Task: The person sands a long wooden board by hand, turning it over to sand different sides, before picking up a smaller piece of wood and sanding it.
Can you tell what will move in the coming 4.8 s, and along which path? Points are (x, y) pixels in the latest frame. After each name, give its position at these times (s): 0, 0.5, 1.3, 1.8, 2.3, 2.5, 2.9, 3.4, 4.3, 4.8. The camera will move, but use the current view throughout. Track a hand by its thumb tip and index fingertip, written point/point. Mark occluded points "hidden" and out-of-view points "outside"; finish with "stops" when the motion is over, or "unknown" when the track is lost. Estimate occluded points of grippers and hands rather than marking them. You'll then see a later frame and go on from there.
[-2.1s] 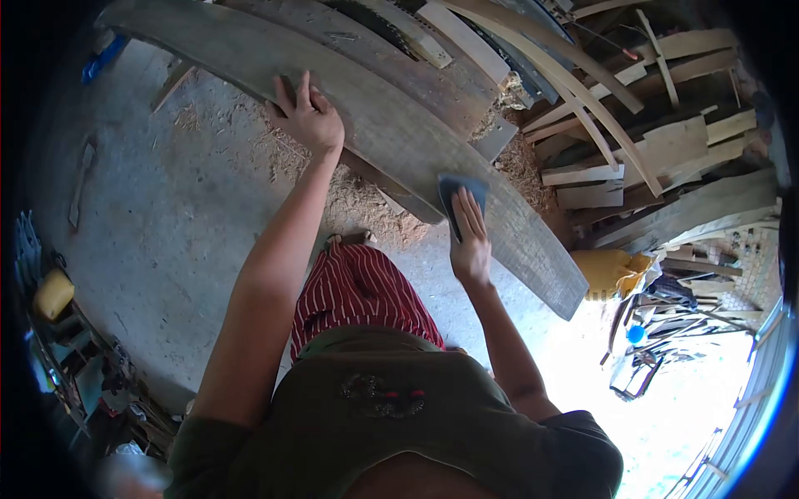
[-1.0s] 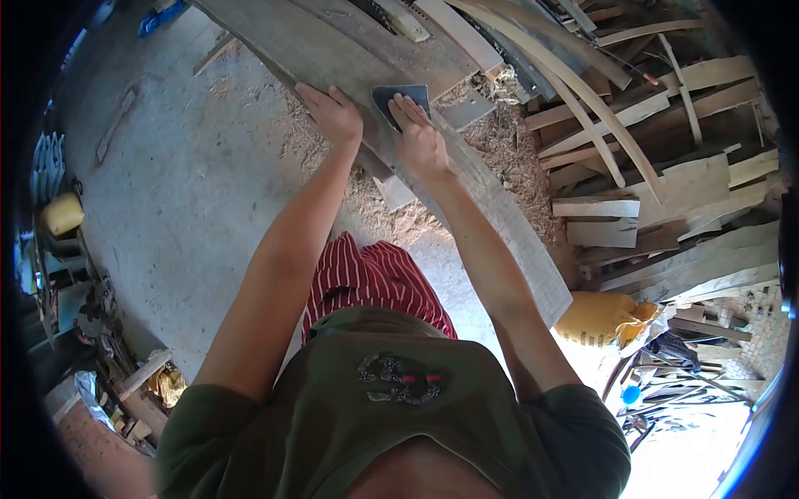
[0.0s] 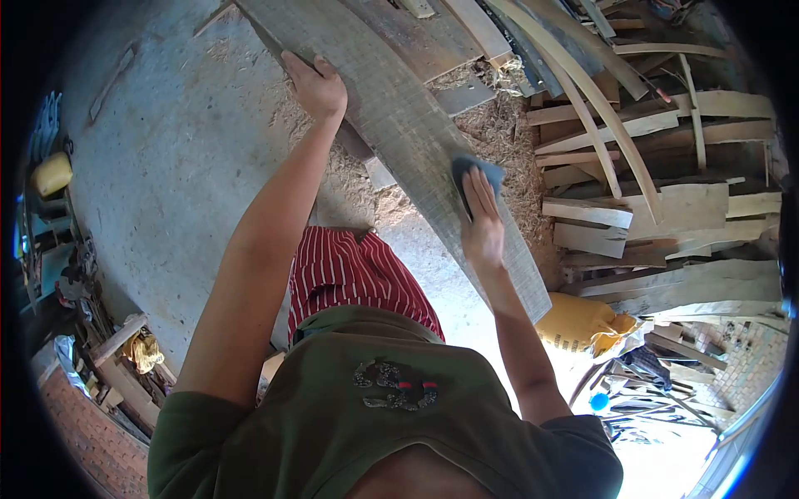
long wooden board: (331, 44) (346, 53) (358, 72) (366, 79) (367, 80) (359, 70) (358, 72) (366, 76) (370, 81) (369, 83)
dark sandpaper sheet: (477, 180) (495, 216) (496, 188) (530, 262) (551, 295) (513, 256) (525, 308) (516, 317) (546, 310) (548, 306)
right hand: (466, 207)/(468, 172) (477, 235)/(490, 206) (471, 214)/(494, 190) (503, 270)/(523, 251) (534, 292)/(550, 285) (499, 274)/(517, 255) (511, 306)/(529, 298) (500, 321)/(517, 313) (525, 317)/(543, 308) (528, 308)/(547, 301)

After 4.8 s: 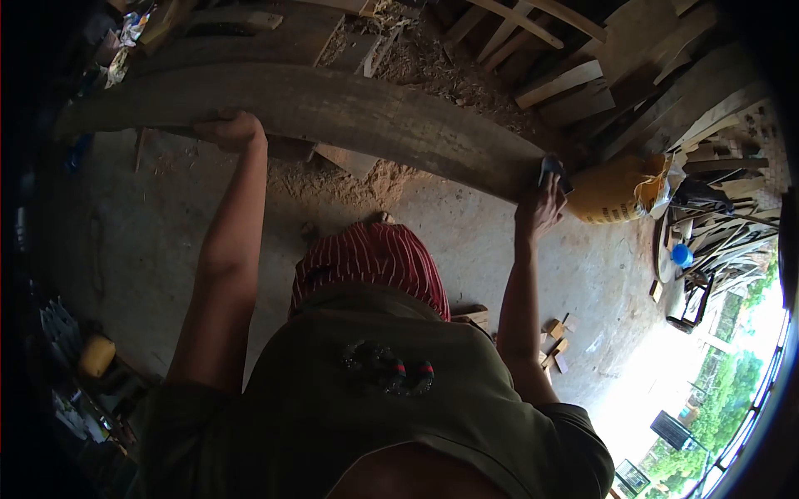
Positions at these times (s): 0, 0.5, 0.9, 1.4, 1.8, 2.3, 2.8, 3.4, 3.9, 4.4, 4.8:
long wooden board: (272, 100) (276, 100) (275, 99) (268, 96) (253, 98) (222, 94) (205, 95) (214, 106) (186, 99) (220, 106) (203, 96)
dark sandpaper sheet: (553, 175) (521, 149) (528, 153) (492, 177) (526, 147) (490, 118) (365, 80) (353, 86) (227, 77) (242, 93) (241, 95)
left hand: (225, 109)/(196, 126) (228, 107)/(200, 125) (227, 109)/(200, 128) (224, 107)/(197, 126) (223, 108)/(194, 126) (220, 110)/(194, 127) (217, 116)/(197, 127) (216, 122)/(199, 128) (188, 120)/(172, 130) (186, 112)/(174, 122) (186, 111)/(175, 118)
right hand: (536, 188)/(550, 171) (507, 168)/(522, 147) (512, 169)/(525, 149) (483, 201)/(495, 178) (505, 158)/(522, 139) (480, 145)/(480, 116) (381, 109)/(362, 82) (369, 110)/(346, 86) (238, 98)/(218, 80) (242, 117)/(236, 95) (237, 123)/(231, 98)

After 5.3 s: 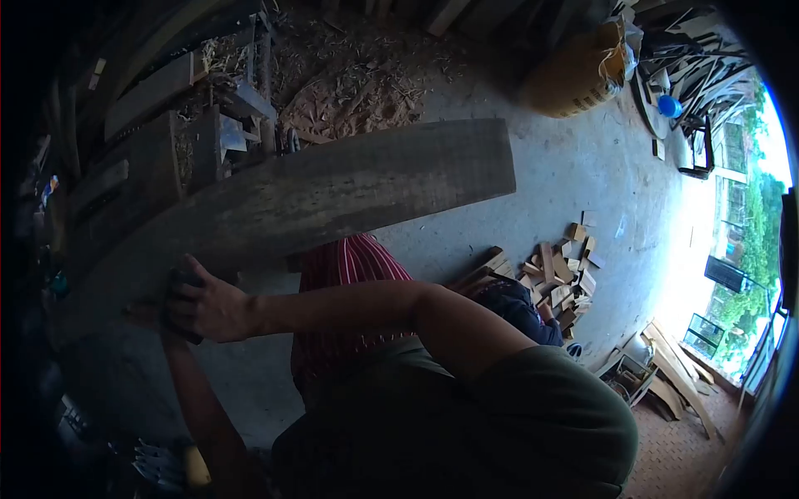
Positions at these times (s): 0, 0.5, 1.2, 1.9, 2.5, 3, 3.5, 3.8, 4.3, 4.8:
long wooden board: (162, 256) (161, 250) (147, 270) (142, 276) (105, 291) (107, 284) stops
dark sandpaper sheet: (184, 299) (339, 181) (224, 189) (217, 209) (97, 280) (96, 293) (102, 287) (101, 279) (96, 286) (74, 303)
left hand: (136, 290)/(135, 289) (133, 299)/(126, 309) (130, 308)/(123, 316) (165, 332)/(168, 331) (128, 307)/(123, 318) (107, 322)/(108, 324) (105, 324)/(105, 325) (102, 326)/(104, 324) (106, 328)/(108, 325) (93, 328)/(99, 332)
right hand: (197, 327)/(177, 318) (356, 211)/(324, 185) (225, 199)/(211, 178) (235, 233)/(209, 208) (117, 285)/(100, 284) (110, 293)/(94, 298) (114, 291)/(98, 293) (115, 294)/(101, 284) (109, 292)/(95, 292) (85, 304)/(73, 310)

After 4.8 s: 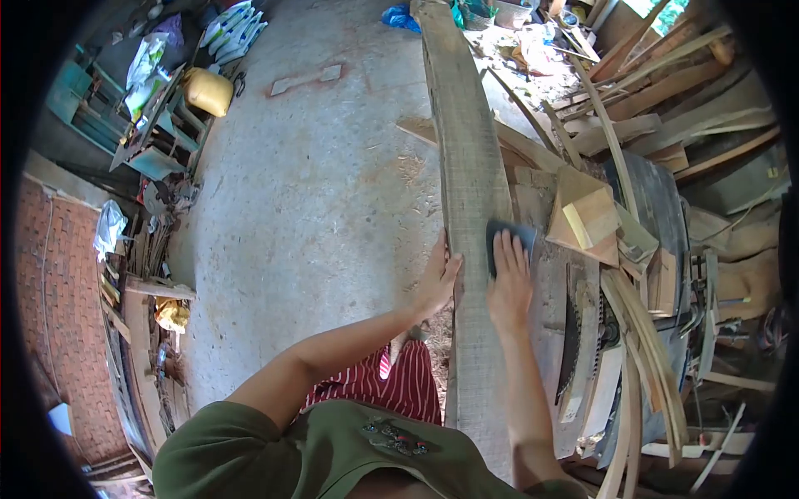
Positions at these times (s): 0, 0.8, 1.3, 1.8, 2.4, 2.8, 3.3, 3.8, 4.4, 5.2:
long wooden board: (484, 306) (479, 237) (475, 234) (473, 225) (474, 193) (478, 183) (463, 163) (474, 146) (491, 161) (490, 248)
dark sandpaper sheet: (509, 243) (490, 141) (477, 147) (477, 129) (470, 106) (461, 51) (448, 28) (449, 27) (483, 68) (564, 339)
left hand: (461, 257)/(441, 232) (457, 178)/(448, 166) (445, 137)/(436, 136) (452, 116)/(446, 115) (448, 107)/(440, 107) (448, 104)/(445, 104) (450, 95)/(447, 94) (450, 97)/(449, 100) (450, 96)/(451, 99) (413, 171)/(413, 176)
right hand: (497, 271)/(502, 233) (478, 165)/(479, 134) (461, 160)/(465, 134) (464, 141)/(467, 115) (466, 120)/(459, 91) (455, 67)/(455, 48) (442, 43)/(443, 30) (443, 41)/(443, 28) (468, 86)/(478, 64) (547, 330)/(572, 323)

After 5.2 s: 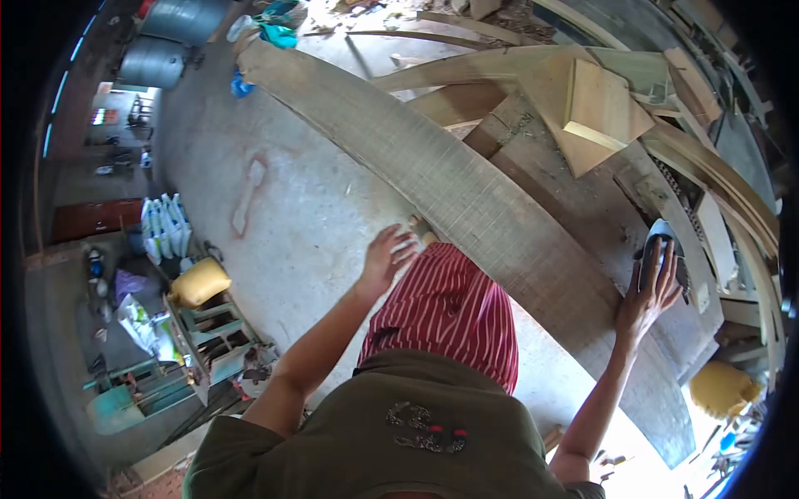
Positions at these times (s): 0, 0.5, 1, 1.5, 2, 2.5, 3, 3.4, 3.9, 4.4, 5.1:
long wooden board: (518, 237) (518, 237) (518, 237) (593, 321) (592, 343) (607, 328) (595, 338) (555, 224) (565, 225) (555, 220) (533, 215)
dark sandpaper sheet: (658, 252) (661, 254) (656, 282) stops
left hand: (392, 229)/(397, 225) (440, 251)/(454, 250) (430, 287)/(442, 279) (410, 184)/(419, 176) (400, 154)/(410, 151) (443, 109)/(445, 111) (472, 171)/(429, 143) outside outside unknown
right hand: (638, 264)/(657, 241) (637, 264)/(658, 244) (649, 358)/(669, 355) (657, 447)/(654, 431) (654, 456)/(652, 452) (686, 442)/(668, 462) (685, 442)/(684, 457) (687, 439)/(683, 450) (686, 441)/(682, 452) (684, 442)/(680, 452) (684, 444)/(680, 460)

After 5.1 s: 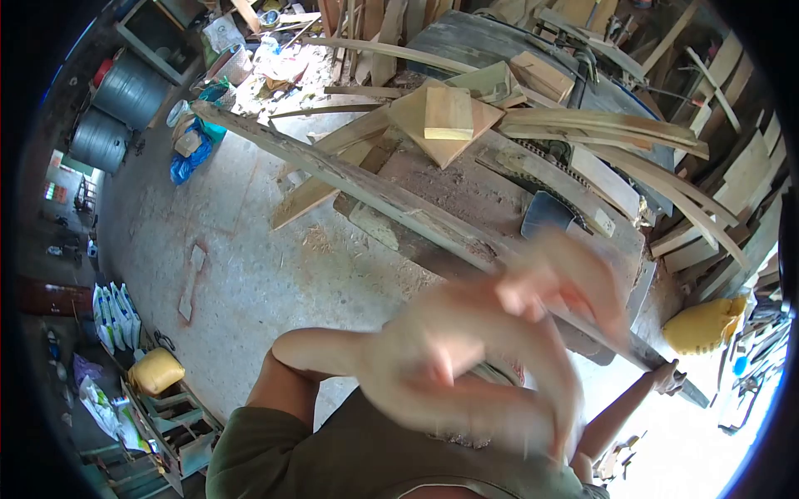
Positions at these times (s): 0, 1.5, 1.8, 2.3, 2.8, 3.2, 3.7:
long wooden board: (437, 225) (493, 293) (499, 306) (454, 368) (563, 440) (637, 454) (705, 415)
left hand: (513, 409)/(539, 380) (335, 198)/(340, 196) (323, 217)/(331, 214) (309, 298)/(317, 289) (416, 382)/(416, 377) (514, 393)/(515, 391) (594, 377)/(604, 376)
right hand: (677, 358)/(685, 375) (654, 362)/(648, 369) (669, 371)/(663, 379) (666, 409)/(664, 409) (695, 440)/(694, 439) unknown

